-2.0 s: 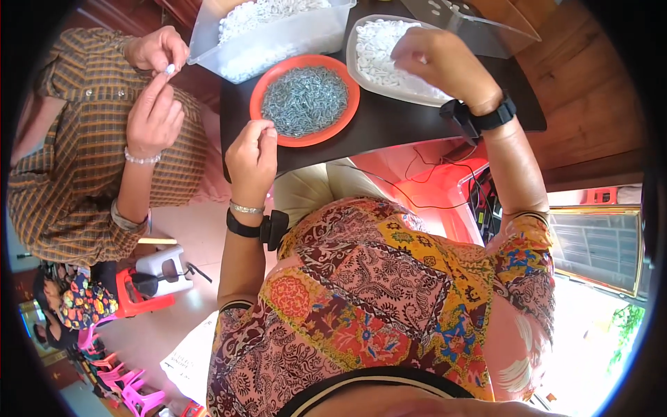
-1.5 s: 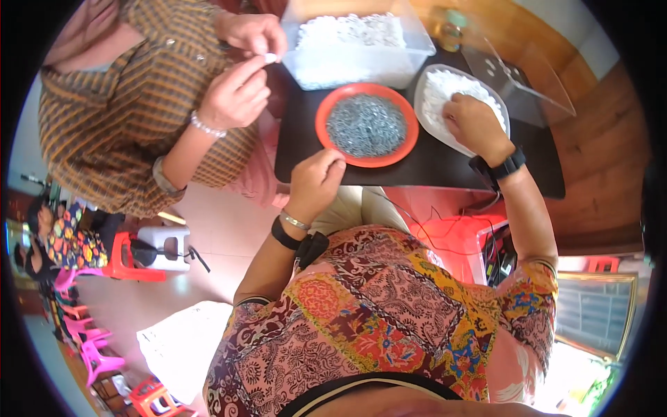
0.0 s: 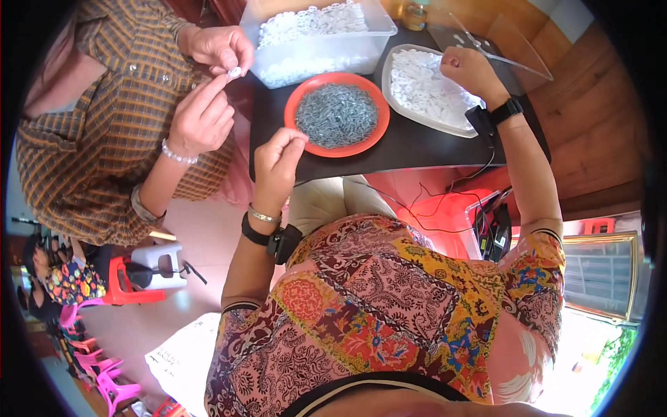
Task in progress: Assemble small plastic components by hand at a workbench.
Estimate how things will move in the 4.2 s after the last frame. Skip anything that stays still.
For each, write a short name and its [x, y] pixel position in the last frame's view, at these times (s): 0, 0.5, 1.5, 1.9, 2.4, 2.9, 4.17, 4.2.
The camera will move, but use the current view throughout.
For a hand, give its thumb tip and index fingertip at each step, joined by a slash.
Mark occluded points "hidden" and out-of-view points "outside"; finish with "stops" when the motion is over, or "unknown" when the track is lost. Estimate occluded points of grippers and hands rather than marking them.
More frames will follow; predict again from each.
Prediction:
small white plastic clip piece: hidden [407, 58] [301, 75] [298, 73] [306, 90] [304, 91] [306, 72] [308, 72]
left hand: [301, 140]/[304, 143] [375, 64]/[388, 78] [293, 75]/[304, 79] [287, 76]/[300, 74] [303, 95]/[312, 105] [300, 95]/[310, 100] [302, 71]/[313, 79] [302, 71]/[313, 79]
right hand: [444, 65]/[447, 63] [416, 62]/[412, 55] [313, 75]/[310, 71] [330, 98]/[305, 77] [320, 106]/[318, 95] [315, 102]/[307, 89] [346, 123]/[341, 116] [346, 123]/[341, 116]

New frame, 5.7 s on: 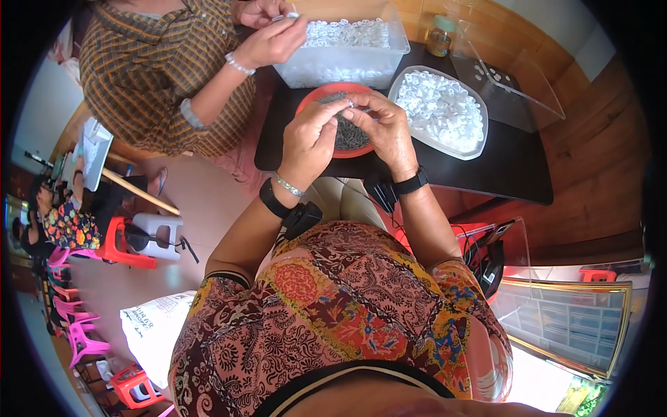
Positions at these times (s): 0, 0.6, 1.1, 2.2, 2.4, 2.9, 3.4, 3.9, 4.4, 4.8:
left hand: [329, 118]/[344, 101] [325, 119]/[341, 98] [322, 119]/[338, 99] [323, 128]/[336, 109] [323, 127]/[335, 109] [323, 130]/[333, 115] stops
right hand: [346, 114]/[346, 102] [343, 115]/[342, 104] [339, 115]/[337, 102] [334, 122]/[333, 112] [334, 123]/[332, 114] unknown

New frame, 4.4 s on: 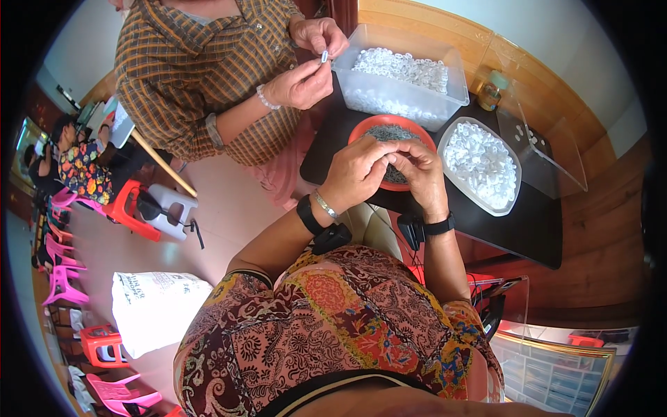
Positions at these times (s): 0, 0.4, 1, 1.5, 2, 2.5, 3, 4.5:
small white plastic clip piece: hidden hidden hidden [387, 151] [376, 154] [370, 150] [367, 151] [359, 170]
left hand: [383, 157]/[393, 146] [383, 159]/[394, 147] [382, 163]/[392, 152] [371, 155]/[376, 156] [365, 149]/[371, 157] [362, 148]/[368, 155] [360, 150]/[373, 153] [353, 167]/[357, 173]
right hand: [390, 157]/[389, 148] [391, 158]/[390, 148] [389, 161]/[389, 151] [387, 162]/[387, 148] [375, 164]/[374, 147] [370, 159]/[368, 143] [367, 161]/[365, 144] [403, 114]/[390, 96]

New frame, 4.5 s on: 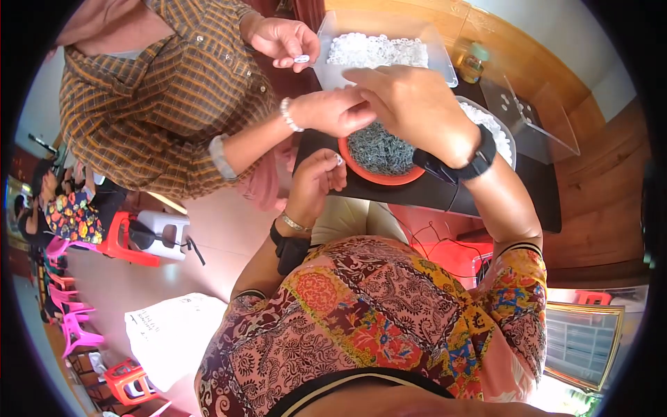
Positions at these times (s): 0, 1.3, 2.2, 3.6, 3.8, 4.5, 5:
small white plastic clip piece: [339, 160] [317, 160] stops
left hand: [332, 158]/[338, 163] [313, 159]/[318, 162] stops
right hand: [374, 95]/[357, 79] [486, 164]/[487, 159] [477, 127]/[478, 124] [471, 129]/[471, 128] [475, 125]/[475, 125] [475, 136]/[476, 136] [474, 137]/[474, 133]

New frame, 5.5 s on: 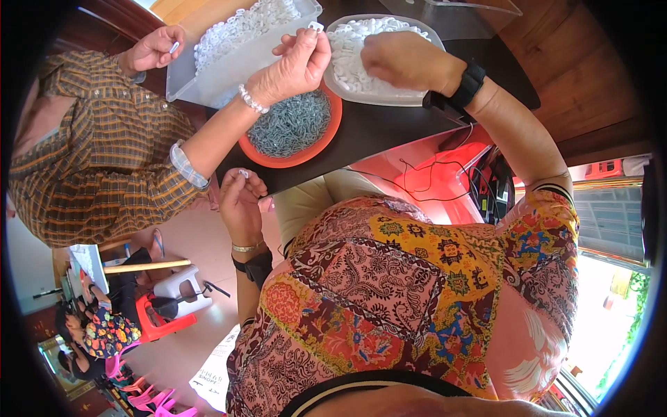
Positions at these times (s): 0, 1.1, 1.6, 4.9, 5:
left hand: [239, 175]/[245, 173] [245, 175]/[250, 175] [244, 175]/[250, 174] [250, 178]/[258, 178] [251, 177]/[259, 177]
right hand: [374, 70]/[372, 66] [352, 19]/[354, 23] [419, 88]/[418, 80] [359, 146]/[359, 143] [360, 147]/[360, 144]

